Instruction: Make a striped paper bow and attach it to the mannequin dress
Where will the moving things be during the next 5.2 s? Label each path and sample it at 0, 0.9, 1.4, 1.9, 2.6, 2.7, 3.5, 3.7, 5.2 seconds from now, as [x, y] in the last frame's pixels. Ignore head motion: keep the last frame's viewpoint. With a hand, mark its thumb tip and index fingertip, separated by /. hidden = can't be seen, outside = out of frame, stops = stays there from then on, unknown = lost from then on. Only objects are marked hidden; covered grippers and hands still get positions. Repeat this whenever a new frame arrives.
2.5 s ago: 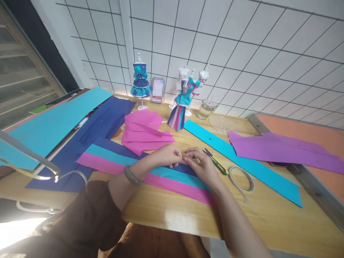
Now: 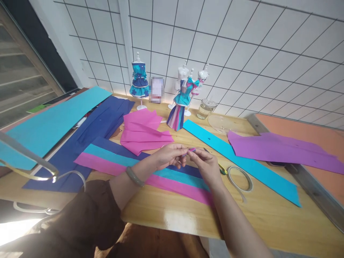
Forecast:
small striped paper bow: [190, 150] [183, 158] [180, 158] [190, 153] [189, 149] [189, 149] [187, 152] stops
left hand: [189, 150]/[188, 156] [188, 154]/[184, 161] [185, 155]/[182, 162] [190, 153]/[189, 149] [188, 150]/[187, 146] [189, 151]/[188, 147] [187, 150]/[187, 152] stops
right hand: [190, 154]/[187, 152] [191, 154]/[189, 156] [188, 156]/[186, 159] [196, 147]/[193, 151] [193, 149]/[191, 146] [192, 150]/[191, 145] [186, 154]/[188, 144] [188, 152]/[190, 144] [190, 151]/[188, 153]

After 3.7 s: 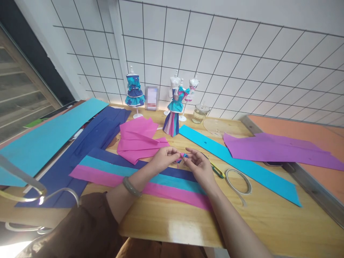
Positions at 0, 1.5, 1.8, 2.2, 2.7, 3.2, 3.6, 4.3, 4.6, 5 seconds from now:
right hand: [184, 158]/[186, 149] [186, 156]/[185, 158] [187, 155]/[184, 157] [184, 157]/[181, 157] [183, 158]/[182, 163] [187, 155]/[185, 161] [186, 155]/[183, 156] [187, 155]/[186, 159] [189, 153]/[188, 158] [190, 153]/[188, 157]

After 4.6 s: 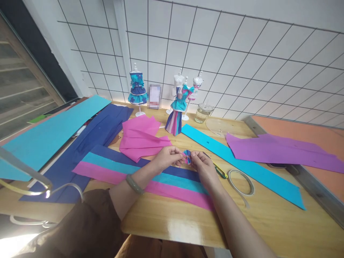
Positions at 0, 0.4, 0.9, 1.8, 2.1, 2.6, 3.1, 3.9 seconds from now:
right hand: [192, 153]/[191, 157] [193, 152]/[191, 156] [192, 153]/[190, 157] [189, 154]/[187, 158] [188, 157]/[186, 152] [190, 156]/[189, 150] stops

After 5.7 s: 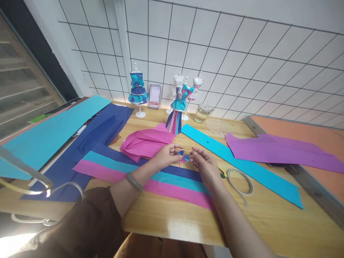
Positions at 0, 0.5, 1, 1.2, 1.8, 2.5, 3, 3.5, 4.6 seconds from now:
left hand: [184, 157]/[184, 149] [181, 156]/[188, 147] [182, 160]/[196, 150] [181, 158]/[194, 147] [181, 155]/[183, 140] [185, 155]/[183, 142] [183, 152]/[181, 140] [184, 152]/[181, 140] [186, 158]/[184, 144]
right hand: [193, 152]/[193, 149] [191, 153]/[191, 157] [189, 156]/[190, 157] [189, 157]/[192, 156] [187, 158]/[194, 156] [187, 158]/[193, 156] [189, 155]/[191, 151] [187, 158]/[191, 150] [186, 160]/[188, 151]

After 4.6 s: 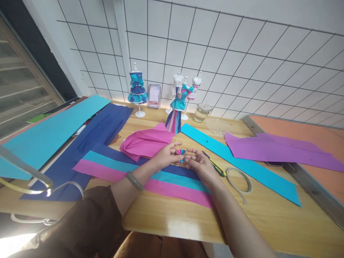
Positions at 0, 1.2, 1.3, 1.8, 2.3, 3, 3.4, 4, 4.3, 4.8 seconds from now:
right hand: [186, 159]/[188, 150] [188, 154]/[184, 155] [185, 156]/[183, 156] [187, 155]/[185, 158] [186, 156]/[184, 158] [188, 155]/[184, 154] [187, 156]/[186, 158] [189, 154]/[188, 157] stops

